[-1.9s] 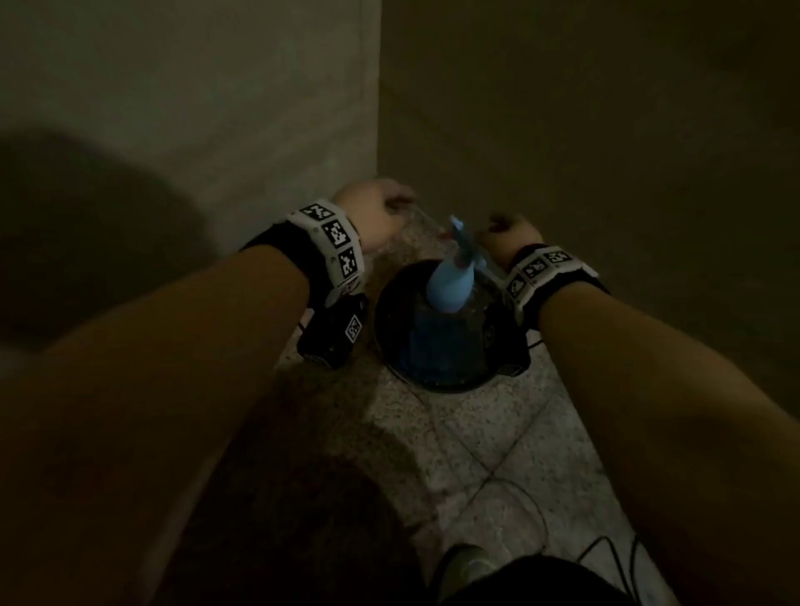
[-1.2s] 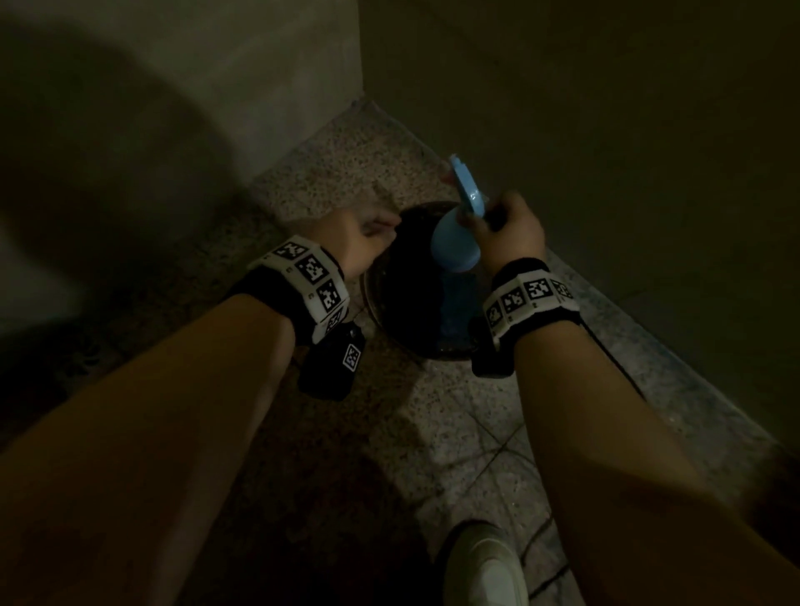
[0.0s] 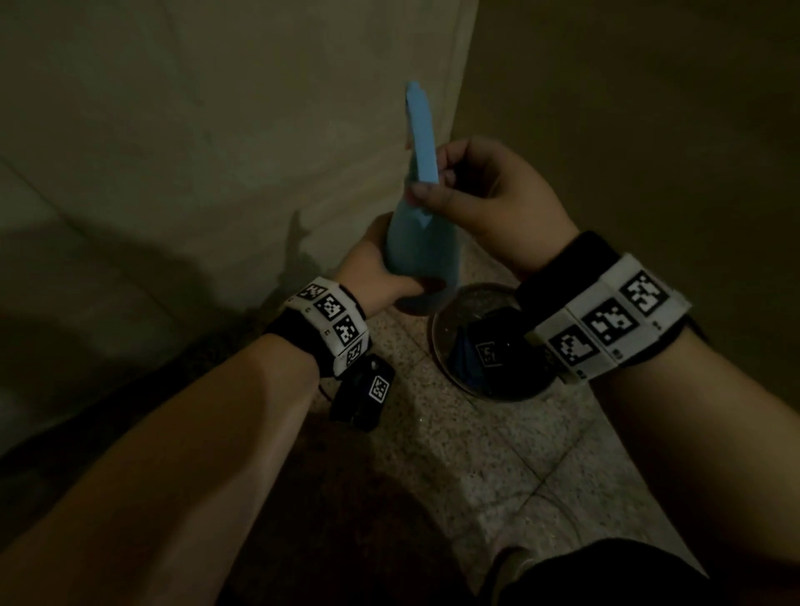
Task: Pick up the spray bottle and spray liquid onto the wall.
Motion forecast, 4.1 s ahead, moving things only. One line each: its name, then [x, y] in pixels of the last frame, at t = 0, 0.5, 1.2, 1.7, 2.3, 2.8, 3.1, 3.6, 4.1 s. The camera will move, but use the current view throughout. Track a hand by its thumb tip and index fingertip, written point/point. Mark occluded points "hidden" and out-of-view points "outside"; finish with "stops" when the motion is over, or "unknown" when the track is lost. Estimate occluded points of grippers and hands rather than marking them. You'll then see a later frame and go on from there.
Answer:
blue spray bottle with pink trigger: [422, 230] [399, 120] hidden hidden hidden hidden hidden hidden hidden
left hand: [435, 280]/[407, 220] [411, 195]/[380, 122] unknown
right hand: [407, 191]/[423, 175] [367, 44]/outside unknown

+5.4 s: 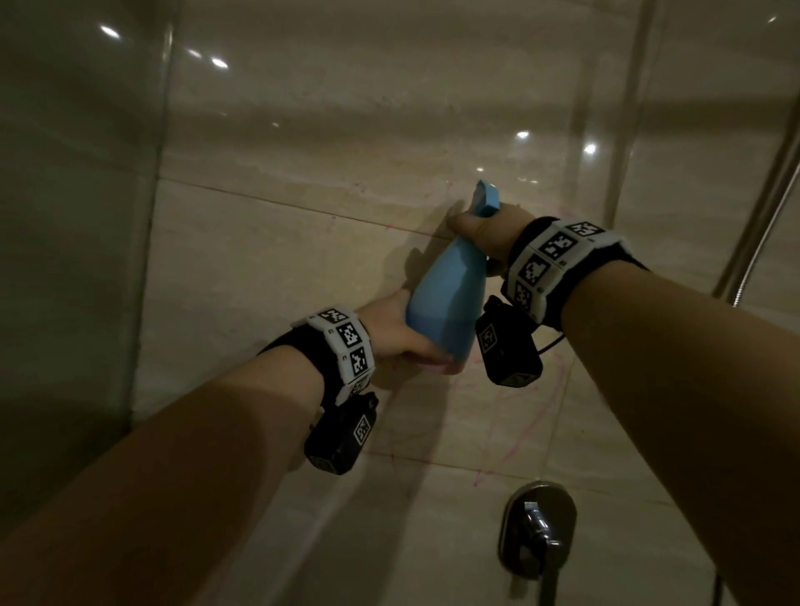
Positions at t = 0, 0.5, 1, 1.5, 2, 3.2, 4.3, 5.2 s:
blue spray bottle with pink trigger: [451, 289] [517, 319] [547, 341] [543, 397] [517, 423] [375, 415] [311, 446] [320, 512]
left hand: [461, 361]/[427, 306] [528, 396]/[491, 338] [560, 418]/[522, 356] [558, 475]/[521, 409] [543, 509]/[498, 432] [375, 503]/[362, 431] [309, 542]/[303, 460] outside/[308, 529]
right hand: [442, 217]/[463, 223] [505, 246]/[528, 251] [541, 270]/[549, 275] [530, 327]/[533, 329] [499, 355]/[512, 358] [356, 345]/[382, 342] [292, 371]/[326, 368] [305, 440]/[341, 426]

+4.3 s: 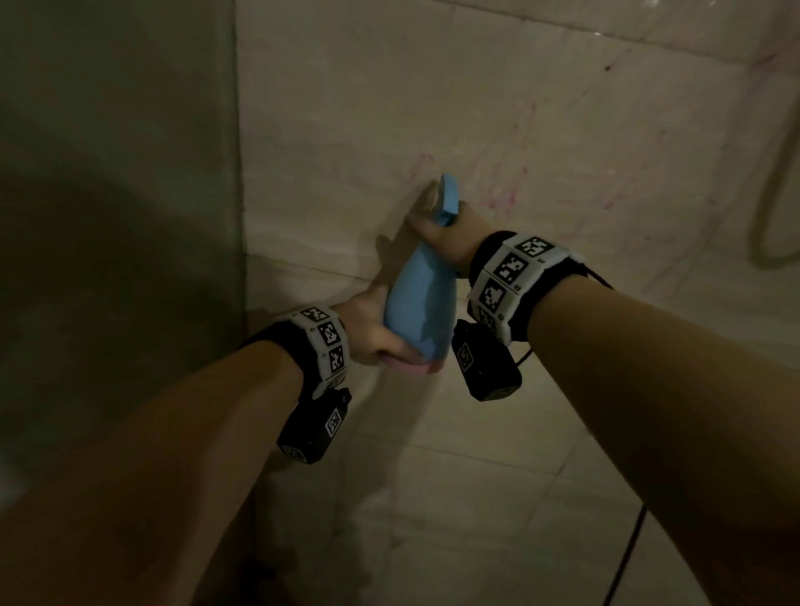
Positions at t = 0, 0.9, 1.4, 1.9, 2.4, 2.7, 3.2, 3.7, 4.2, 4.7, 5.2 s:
blue spray bottle with pink trigger: [424, 287] [432, 346] [484, 358] [519, 366] [559, 381] [560, 381] [575, 396] [622, 430] outside outside outside
left hand: [437, 364]/[411, 302] [440, 429]/[418, 361] [485, 439]/[464, 375] [517, 444]/[493, 378] [533, 439]/[522, 391] [545, 449]/[530, 383] [552, 458]/[542, 397] [591, 494]/[570, 422] [785, 599]/[737, 499] outside outside
right hand: [404, 211]/[431, 214] [415, 283]/[443, 275] [465, 290]/[492, 288] [510, 300]/[541, 292] [546, 313]/[564, 320] [545, 312]/[574, 309] [603, 311]/[612, 340] [667, 356]/[660, 356] outside outside outside

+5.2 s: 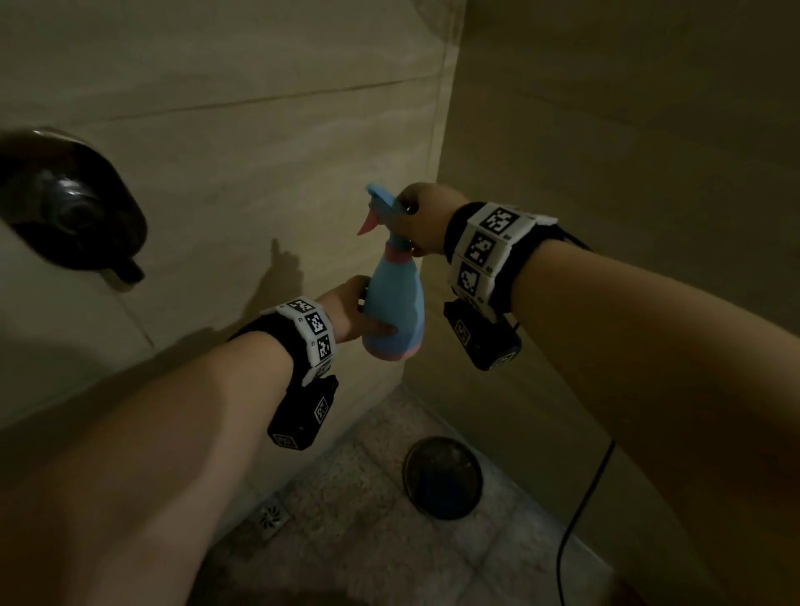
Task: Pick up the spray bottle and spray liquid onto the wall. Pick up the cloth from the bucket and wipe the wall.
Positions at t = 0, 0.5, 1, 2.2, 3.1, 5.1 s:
blue spray bottle with pink trigger: [395, 284] [398, 352] [383, 404] [367, 483] [367, 492] [373, 492]
left hand: [395, 325]/[373, 282] [402, 378]/[379, 342] [386, 425]/[369, 394] [371, 489]/[359, 470] [366, 497]/[355, 484] [399, 493]/[394, 491]
right hand: [379, 209]/[392, 227] [389, 309]/[393, 297] [377, 379]/[379, 364] [366, 469]/[367, 459] [364, 484]/[365, 473] [434, 494]/[436, 491]

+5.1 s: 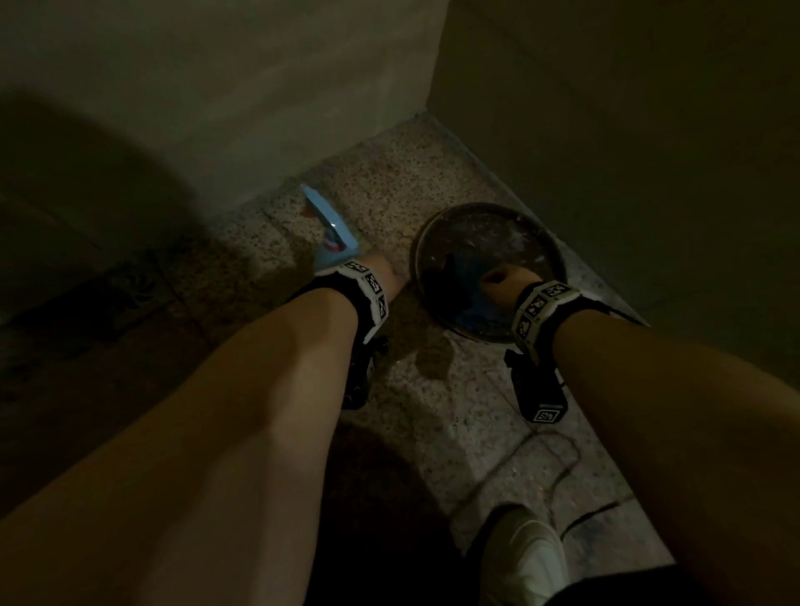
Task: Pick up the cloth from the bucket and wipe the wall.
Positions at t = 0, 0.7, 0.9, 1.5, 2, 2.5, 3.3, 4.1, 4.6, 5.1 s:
dark teal cloth: [469, 287] [475, 292] [475, 291] [473, 290] [491, 239] [496, 84] hidden hidden hidden hidden
left hand: [401, 270]/[389, 271] [432, 283]/[419, 273] [433, 280]/[421, 272] [426, 281]/[415, 279] [459, 235]/[436, 241] [458, 62]/[425, 70] unknown
right hand: [479, 285]/[481, 285] [492, 296]/[527, 293] [491, 295]/[508, 304] [501, 265]/[504, 277] [520, 221]/[513, 229] [566, 67]/[589, 64] unknown

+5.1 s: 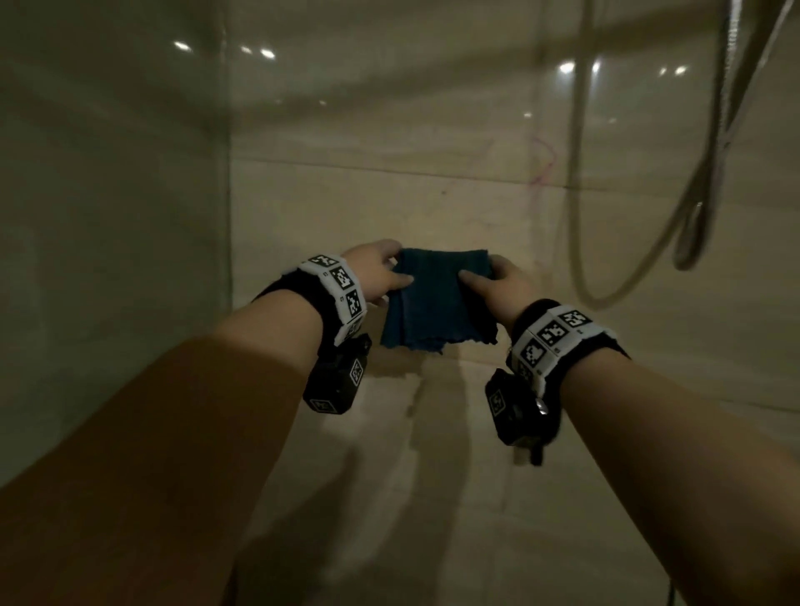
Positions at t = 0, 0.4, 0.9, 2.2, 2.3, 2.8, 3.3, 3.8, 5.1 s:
dark teal cloth: [440, 297] [386, 230] [374, 179] [365, 123] [361, 136] [357, 132] [350, 151] [360, 126] [427, 175]
left hand: [414, 276]/[409, 269] [360, 203]/[355, 205] [353, 148]/[350, 151] [322, 181]/[300, 94] [315, 184]/[299, 95] [305, 187]/[285, 100] [299, 194]/[283, 102] [300, 196]/[284, 104] [370, 196]/[346, 112]
right hand: [457, 268]/[465, 262] [398, 202]/[412, 197] [391, 160]/[387, 148] [340, 126]/[347, 85] [337, 142]/[343, 100] [332, 140]/[338, 97] [323, 160]/[332, 118] [333, 136]/[342, 94] [403, 187]/[418, 141]

